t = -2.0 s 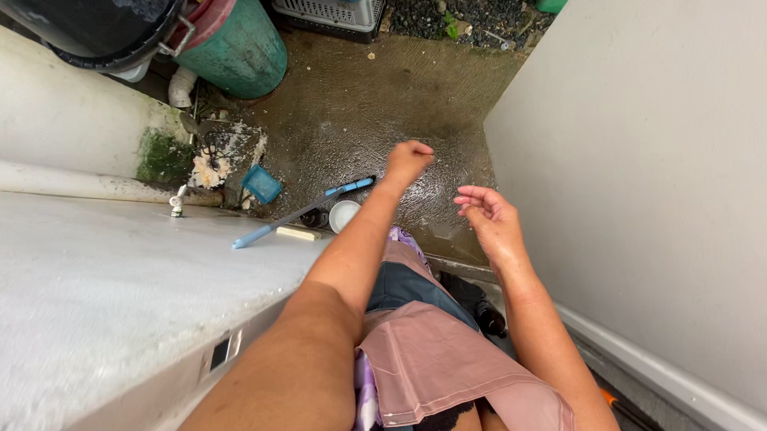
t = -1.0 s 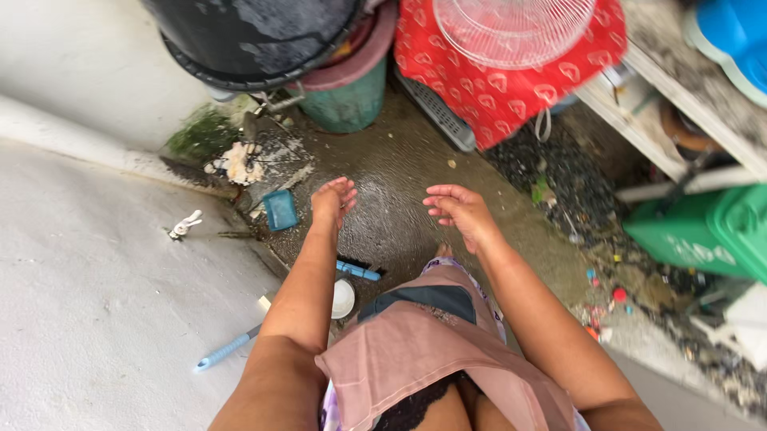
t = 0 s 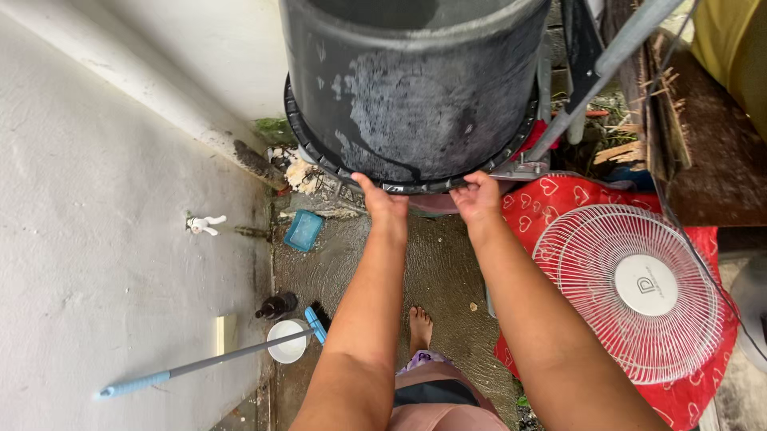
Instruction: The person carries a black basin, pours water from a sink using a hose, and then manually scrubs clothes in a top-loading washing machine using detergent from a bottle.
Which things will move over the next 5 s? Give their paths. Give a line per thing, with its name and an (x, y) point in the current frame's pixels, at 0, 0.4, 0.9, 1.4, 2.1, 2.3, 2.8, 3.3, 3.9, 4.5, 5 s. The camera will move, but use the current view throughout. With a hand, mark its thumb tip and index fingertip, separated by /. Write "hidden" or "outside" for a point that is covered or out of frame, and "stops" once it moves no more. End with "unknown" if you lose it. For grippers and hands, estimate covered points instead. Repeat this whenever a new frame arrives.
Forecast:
large black plastic basin: (411, 84) (408, 87) (372, 111) (314, 143) (310, 241) (302, 269) (281, 336) outside outside outside outside
left hand: (354, 176)/(378, 166) (322, 169)/(339, 157) (292, 219)/(313, 201) (318, 284)/(326, 262) (279, 427)/(285, 397) outside outside outside outside outside outside
right hand: (469, 175)/(465, 165) (436, 171)/(427, 151) (387, 226)/(387, 196) (322, 300)/(315, 286) outside outside outside outside outside outside outside

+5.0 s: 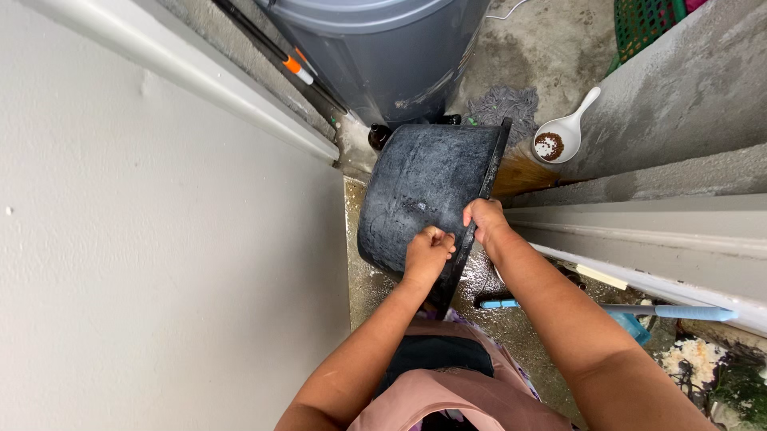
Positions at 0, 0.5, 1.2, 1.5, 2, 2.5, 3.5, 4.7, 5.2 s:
large black plastic basin: (429, 206) (448, 178) (492, 132) (522, 94) outside outside outside outside outside
left hand: (452, 236)/(449, 243) (461, 202)/(458, 208) (478, 151)/(474, 156) (487, 137)/(483, 141) (525, 54)/(519, 65) outside outside outside outside
right hand: (466, 218)/(466, 207) (486, 202)/(483, 188) (544, 164)/(557, 145) (576, 144)/(591, 131) (655, 42)/(670, 19) outside outside outside outside

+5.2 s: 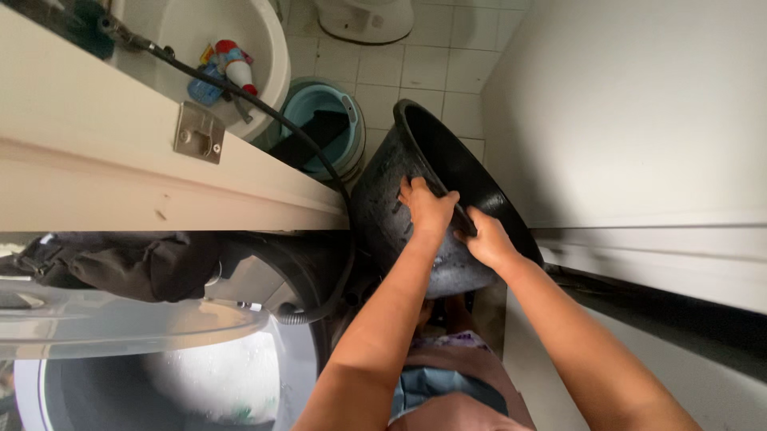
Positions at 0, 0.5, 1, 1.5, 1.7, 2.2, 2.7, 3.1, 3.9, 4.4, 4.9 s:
large black plastic basin: (441, 201) (440, 112) (427, 61) (427, 70) (430, 70) (421, 74) stops
left hand: (457, 194)/(425, 179) (465, 124)/(440, 121) (447, 90)/(430, 89) (365, 135)/(371, 151) (345, 153)/(354, 174) (343, 151)/(345, 162) (339, 158)/(341, 164) (355, 152)/(353, 169) (416, 182)/(416, 183) (415, 187)/(415, 186) (429, 225)/(426, 221)
right hand: (457, 231)/(465, 220) (467, 162)/(471, 148) (453, 124)/(458, 118) (448, 127)/(445, 120) (459, 138)/(449, 134) (437, 141)/(425, 136) (428, 159)/(420, 134) (448, 172)/(445, 151) (503, 152)/(513, 138) (453, 174)/(455, 159) (574, 255)/(522, 188)

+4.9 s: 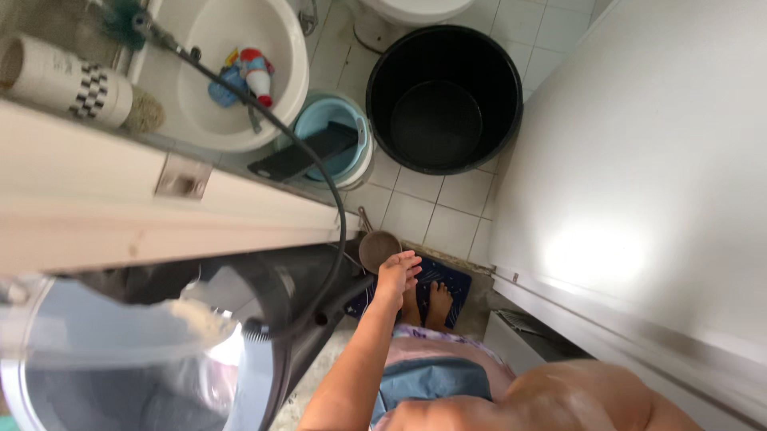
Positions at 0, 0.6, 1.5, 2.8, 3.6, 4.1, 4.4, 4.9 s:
left hand: (413, 259)/(412, 253) (383, 279)/(385, 270) (415, 279)/(418, 273) (415, 248)/(418, 244) (406, 243)/(411, 239) (376, 264)/(380, 257) (358, 296)/(360, 283) (304, 371)/(303, 356)
right hand: (474, 382)/(434, 316) outside outside (663, 122)/(719, 103) (526, 149)/(545, 118) (411, 248)/(401, 232) (378, 279)/(365, 268) (322, 329)/(310, 310)

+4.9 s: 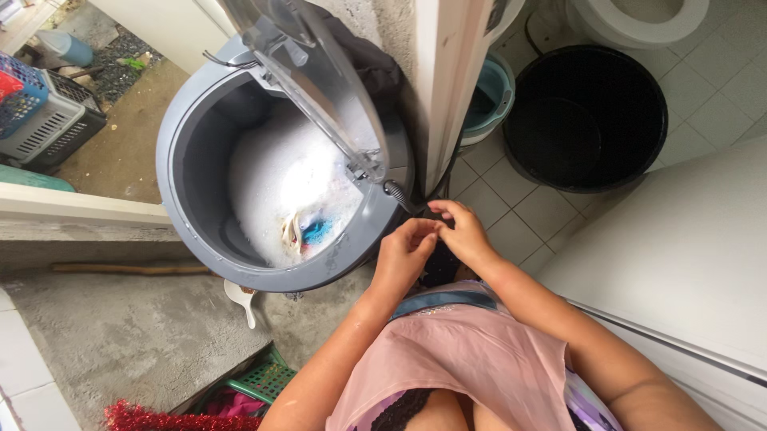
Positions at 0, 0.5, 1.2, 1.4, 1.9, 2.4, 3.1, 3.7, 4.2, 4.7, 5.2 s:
gray corrugated hose: (434, 194) (394, 185) (396, 179) (419, 178) (519, 176) (524, 138) (546, 47) (525, 29) (505, 16) stops
left hand: (433, 235)/(433, 226) (390, 241)/(389, 229) (403, 224)/(402, 215) (419, 219)/(417, 208) (524, 210)/(520, 197) (549, 144)/(544, 137) (612, 96)/(608, 90) (555, 135)/(554, 129) (522, 110)/(522, 102) (540, 76)/(541, 66) outside
right hand: (436, 224)/(433, 204) (383, 186)/(402, 191) (387, 176)/(403, 186) (409, 177)/(426, 189) (616, 97)/(611, 102) (714, 102)/(743, 99) (643, 144)/(640, 142) (606, 105)/(604, 96) (513, 14)/outside outside outside

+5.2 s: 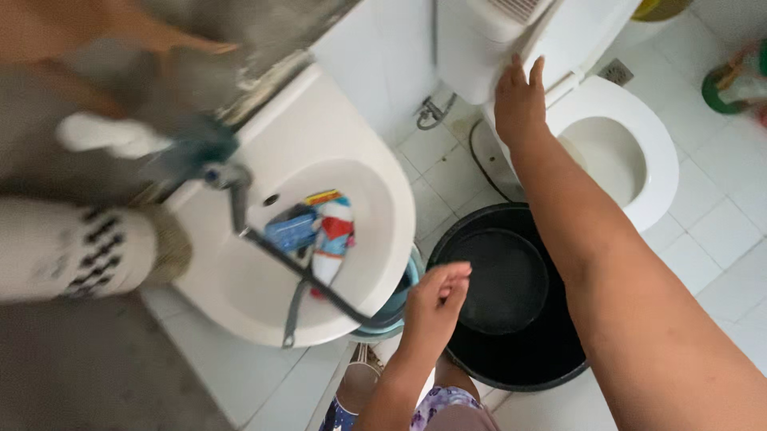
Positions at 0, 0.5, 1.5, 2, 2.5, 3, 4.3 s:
gray corrugated hose: (354, 314) (354, 314) (354, 314) (354, 314) (391, 304) (390, 314) (376, 353)
white toilet lid: (581, 36) (622, 143) (603, 158) stops
left hand: (463, 283)/(465, 268) (529, 258)/(529, 249) (282, 265)/(279, 256) (288, 286)/(282, 275) (427, 339)/(426, 331) (423, 337)/(428, 318) (538, 422)/(543, 396)
right hand: (508, 116)/(501, 81) (548, 215)/(575, 192) (215, 195)/(254, 173) (223, 179)/(241, 156) (243, 180)/(224, 158) (339, 205)/(340, 179) (560, 399)/(536, 392)

